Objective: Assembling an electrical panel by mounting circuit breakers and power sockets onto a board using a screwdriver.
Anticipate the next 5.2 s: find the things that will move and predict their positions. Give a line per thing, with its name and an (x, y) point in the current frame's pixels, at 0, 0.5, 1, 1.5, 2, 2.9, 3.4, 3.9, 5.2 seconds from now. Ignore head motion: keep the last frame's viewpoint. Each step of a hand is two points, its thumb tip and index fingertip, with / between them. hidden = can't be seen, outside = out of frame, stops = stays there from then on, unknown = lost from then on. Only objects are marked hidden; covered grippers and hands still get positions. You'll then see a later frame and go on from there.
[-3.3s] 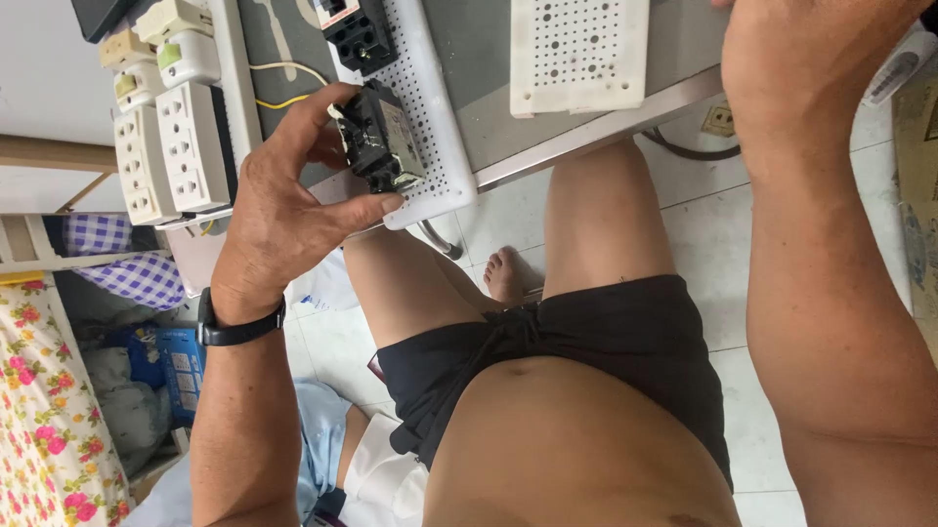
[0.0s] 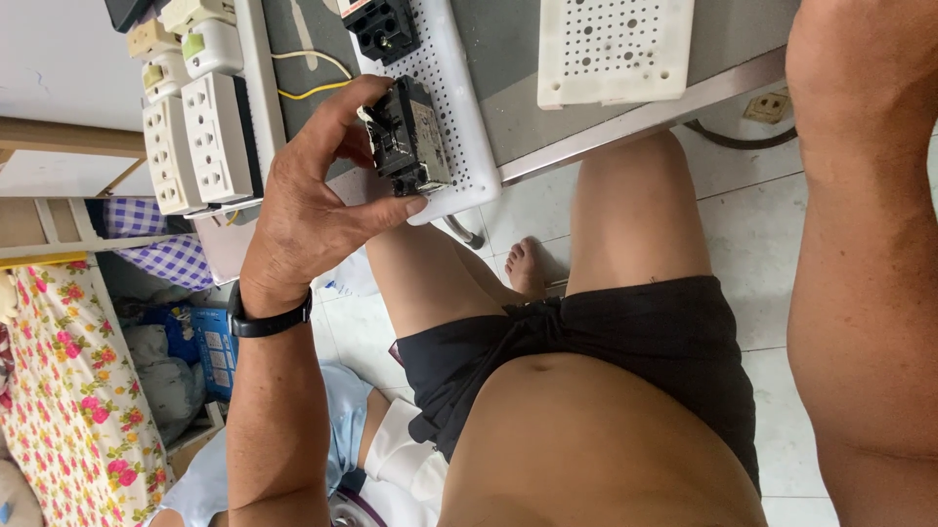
black screwdriver with blue cap: hidden outside outside outside (300, 21) (296, 33) (294, 40) hidden (331, 192)
left hand: (420, 197)/(383, 90) (429, 201)/(387, 96) (432, 204)/(371, 79) (428, 198)/(379, 77) (422, 199)/(367, 69) (416, 204)/(348, 60) (410, 198)/(338, 69) (404, 200)/(347, 93) (403, 203)/(349, 92)

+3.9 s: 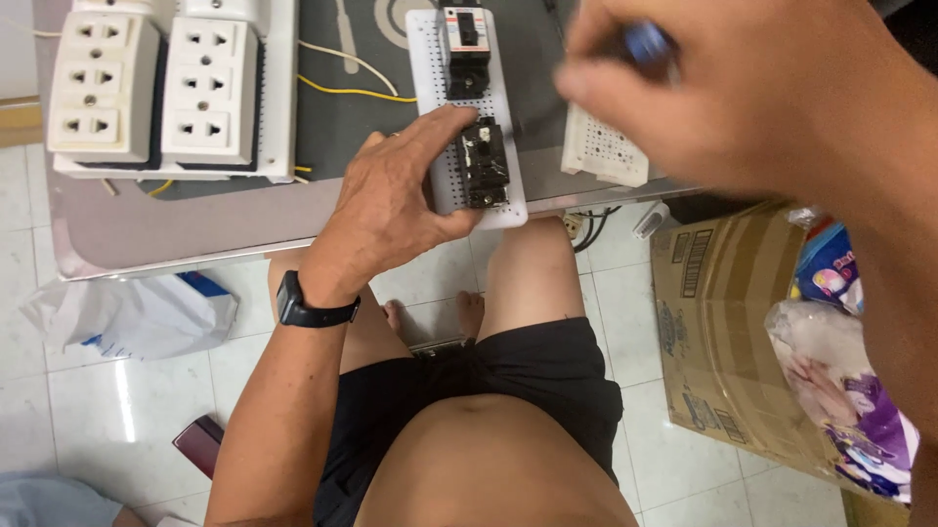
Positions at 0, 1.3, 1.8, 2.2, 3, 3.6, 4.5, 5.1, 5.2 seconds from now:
black screwdriver with blue cap: hidden (557, 175) (562, 172) (553, 176) (558, 170) (558, 164) (548, 163) (528, 171) (538, 164)

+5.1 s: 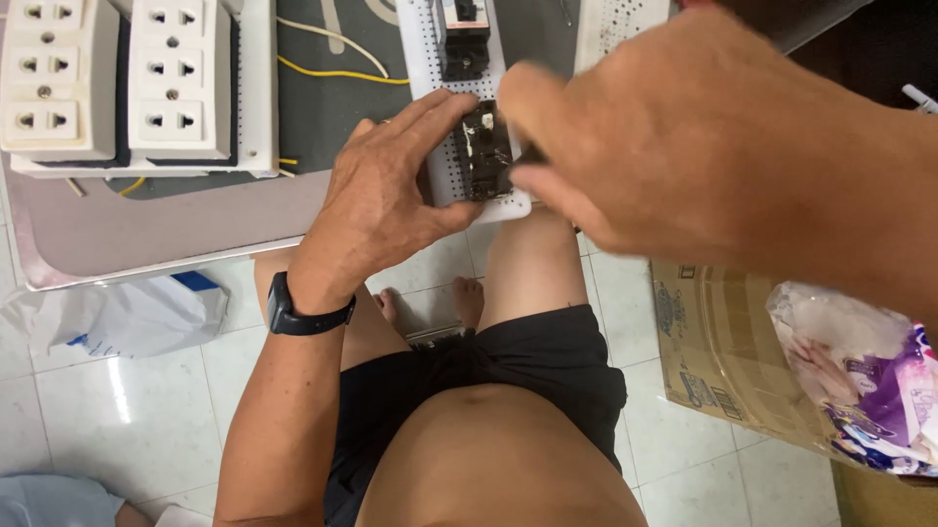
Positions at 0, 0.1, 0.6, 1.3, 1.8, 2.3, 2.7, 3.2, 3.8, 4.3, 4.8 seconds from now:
white perforated board with two circuit breakers: (465, 94) (465, 94) (465, 94) (465, 94) (465, 94) (465, 94) (473, 99) (475, 155) stops
black screwdriver with blue cap: (528, 158) (539, 151) (539, 153) (700, 118) (677, 88) (672, 61) (694, 7) outside outside outside outside
left hand: (474, 205)/(472, 99) (473, 210)/(472, 99) (469, 207)/(471, 98) (481, 197)/(470, 85) (468, 127)/(460, 28) (462, 60)/outside (480, 86)/outside (485, 132)/outside (487, 128)/outside (480, 133)/outside (464, 143)/outside
right hand: (526, 180)/(577, 130) (511, 168)/(609, 127) (519, 188)/(589, 133) (723, 109)/(709, 111) (688, 120)/(701, 100) (692, 93)/(694, 71) (736, 7)/outside outside outside outside outside

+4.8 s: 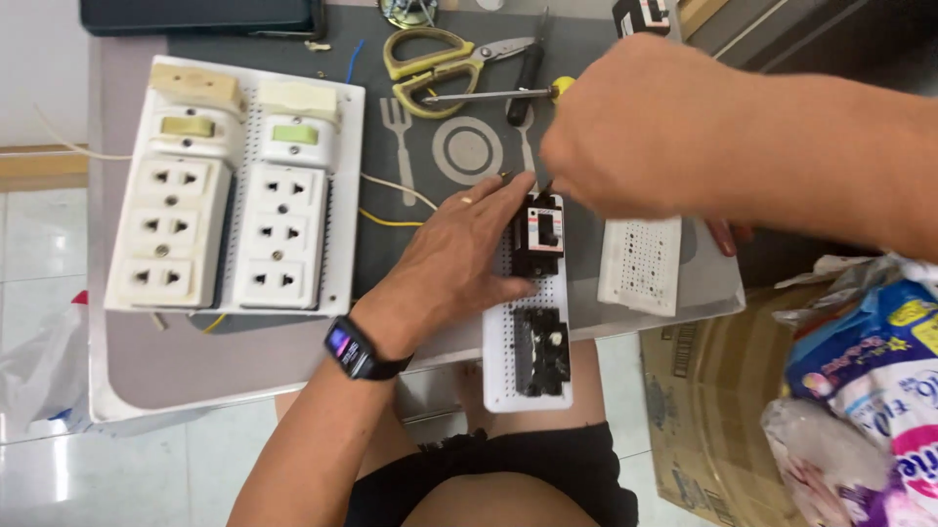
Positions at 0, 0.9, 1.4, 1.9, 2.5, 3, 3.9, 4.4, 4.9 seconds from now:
black screwdriver with blue cap: (547, 187) (551, 193) (541, 186) (553, 178) (543, 192) (540, 191) (569, 257) hidden hidden
right hand: (612, 168)/(642, 178) (560, 187)/(599, 138) (551, 165)/(579, 133) (566, 172)/(581, 140) (552, 173)/(577, 141) (539, 164)/(560, 146) (597, 243)/(622, 244) (625, 249)/(623, 280) (617, 252)/(630, 274)

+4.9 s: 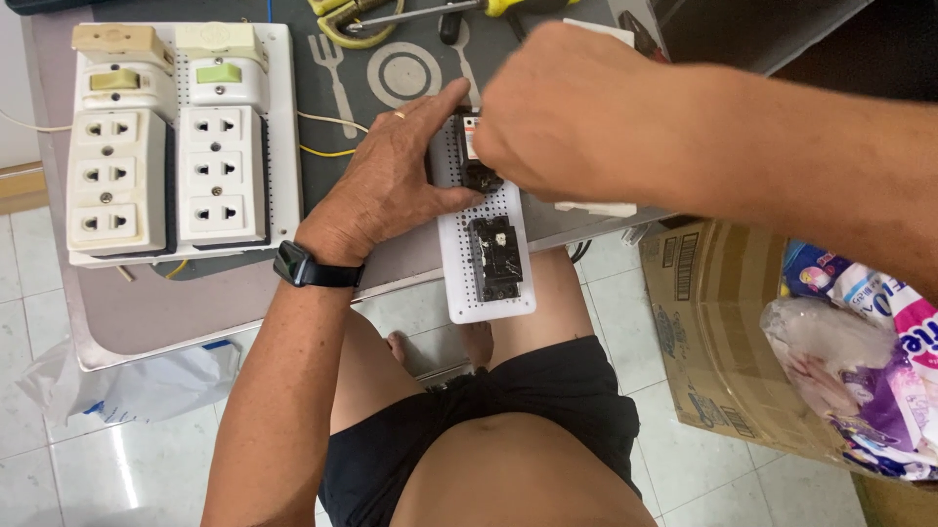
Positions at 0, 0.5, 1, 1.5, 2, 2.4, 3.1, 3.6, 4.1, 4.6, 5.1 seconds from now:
right hand: (543, 137)/(562, 159) (516, 142)/(547, 139) (513, 152)/(552, 141) (524, 146)/(536, 159) (515, 139)/(543, 149) (534, 131)/(541, 146) (520, 139)/(534, 153) (539, 132)/(562, 153) (542, 134)/(546, 147) (540, 137)/(553, 166) (516, 168)/(546, 138)

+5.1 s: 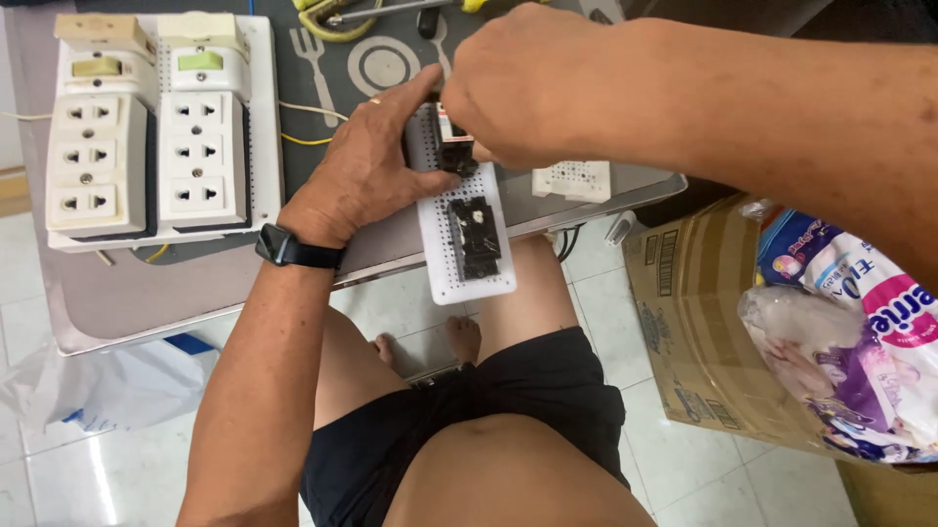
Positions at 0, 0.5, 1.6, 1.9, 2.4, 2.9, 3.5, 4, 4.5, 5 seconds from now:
white perforated board with two circuit breakers: (459, 196) (443, 175) stops
black screwdriver with blue cap: hidden (516, 170) hidden hidden hidden (458, 169) (461, 166) (464, 166) (464, 169) (471, 158)
left hand: (452, 181)/(437, 64) (470, 269)/(431, 166) (462, 269)/(429, 155) (461, 270)/(419, 149) (462, 272)/(411, 152) stops
right hand: (482, 148)/(511, 119) (547, 156)/(586, 158) (531, 130)/(553, 172) (544, 134)/(513, 148) (501, 139)/(481, 145) (495, 165)/(487, 137) (505, 125)/(504, 129) (497, 136)/(505, 132) (497, 140)/(494, 135) (497, 136)/(480, 120)

